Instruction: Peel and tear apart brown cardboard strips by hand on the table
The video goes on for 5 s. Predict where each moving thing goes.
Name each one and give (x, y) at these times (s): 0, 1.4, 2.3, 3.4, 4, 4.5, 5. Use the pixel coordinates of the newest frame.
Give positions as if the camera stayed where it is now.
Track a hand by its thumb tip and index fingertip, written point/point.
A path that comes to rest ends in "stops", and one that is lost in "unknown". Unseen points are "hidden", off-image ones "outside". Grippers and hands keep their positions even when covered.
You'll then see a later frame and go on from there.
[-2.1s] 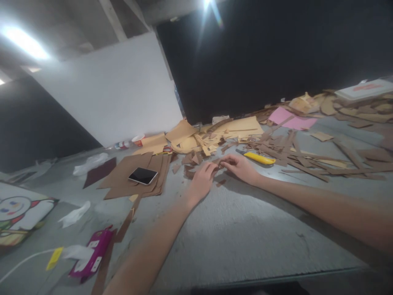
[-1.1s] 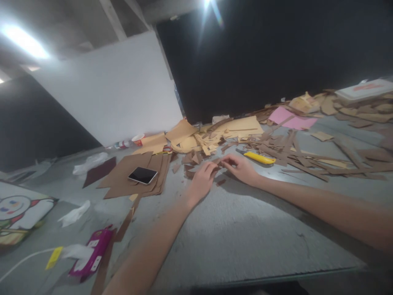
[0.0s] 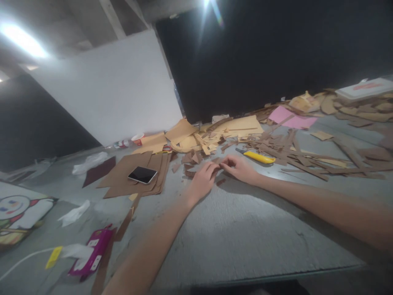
left hand: (218, 172)/(222, 168) (214, 169)/(216, 163) (216, 171)/(219, 165) (217, 171)/(220, 164) (215, 170)/(216, 163) (216, 171)/(219, 165) (215, 169)/(215, 165)

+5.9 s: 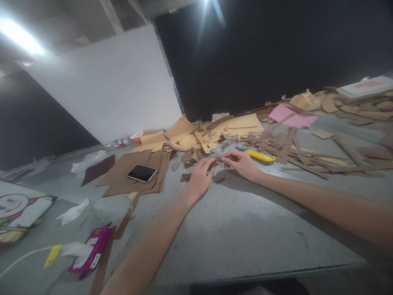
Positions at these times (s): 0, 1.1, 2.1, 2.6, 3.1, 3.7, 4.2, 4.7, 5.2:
left hand: (214, 167)/(216, 160) (218, 170)/(220, 168) (214, 168)/(216, 162) (214, 168)/(215, 162) (215, 169)/(217, 162) (215, 169)/(216, 161) (214, 170)/(215, 164) (216, 172)/(217, 166) (217, 173)/(217, 167)
right hand: (221, 159)/(222, 161) (221, 163)/(220, 164) (220, 166)/(218, 169) (220, 166)/(216, 168) (220, 165)/(219, 166) (220, 166)/(217, 164) (223, 170)/(215, 165) (224, 173)/(215, 169) (225, 171)/(216, 166)

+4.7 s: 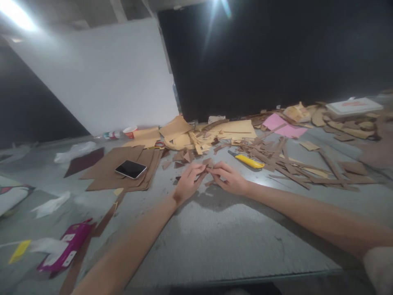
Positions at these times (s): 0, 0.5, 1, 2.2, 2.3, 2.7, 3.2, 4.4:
right hand: (214, 176)/(205, 171) (214, 174)/(207, 169) (212, 174)/(211, 172) (213, 168)/(213, 172) (212, 167)/(214, 172) (211, 166)/(214, 168) (212, 167)/(212, 168) (211, 170)/(210, 171)

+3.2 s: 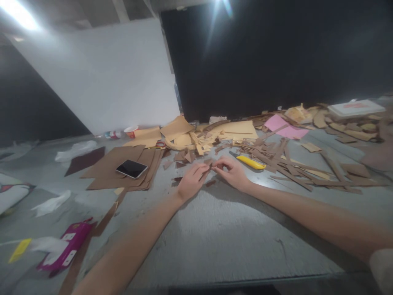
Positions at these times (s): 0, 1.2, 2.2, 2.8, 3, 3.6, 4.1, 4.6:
left hand: (209, 173)/(212, 169) (209, 175)/(212, 170) (208, 171)/(208, 162) (208, 172)/(209, 161) (208, 172)/(212, 165) (209, 173)/(212, 162) (209, 174)/(212, 166) (209, 173)/(211, 167)

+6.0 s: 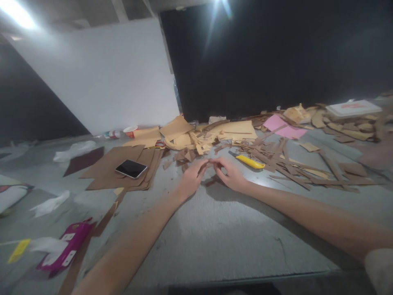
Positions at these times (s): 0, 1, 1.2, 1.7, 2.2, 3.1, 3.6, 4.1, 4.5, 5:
curved brown cardboard strip: (205, 166) (206, 168) (206, 168) (207, 168) (206, 168) (176, 170) stops
left hand: (205, 168)/(209, 161) (207, 172)/(211, 164) (208, 173)/(212, 166) (208, 173)/(212, 168) (208, 173)/(211, 166) (197, 166)/(202, 160) (195, 167)/(198, 158) (200, 170)/(206, 170) (201, 172)/(208, 176) (202, 172)/(209, 175)
right hand: (216, 168)/(209, 164) (213, 167)/(210, 169) (213, 167)/(210, 171) (212, 167)/(213, 170) (213, 169)/(210, 171) (212, 172)/(204, 167) (209, 175)/(203, 170) (211, 174)/(205, 172) (211, 174)/(211, 174) (211, 171)/(212, 173)

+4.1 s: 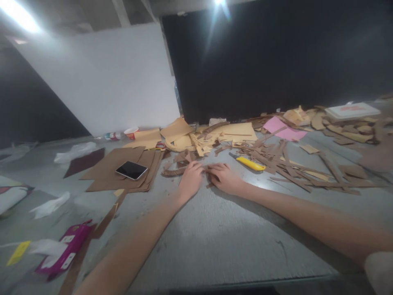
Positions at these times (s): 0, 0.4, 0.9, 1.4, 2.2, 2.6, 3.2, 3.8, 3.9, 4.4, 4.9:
left hand: (201, 172)/(207, 172) (201, 173)/(209, 177) (203, 174)/(210, 177) (205, 169)/(208, 166) (208, 171)/(208, 165) (209, 171)/(211, 169) (214, 177)/(214, 179) (214, 173)/(211, 183) (214, 174)/(211, 183) (214, 176)/(213, 171) (214, 173)/(212, 170)
right hand: (211, 176)/(205, 173) (212, 175)/(211, 175) (211, 172)/(213, 175) (215, 167)/(214, 171) (213, 171)/(211, 174) (213, 170)/(212, 173) (214, 170)/(212, 171) (213, 170)/(215, 177) stops

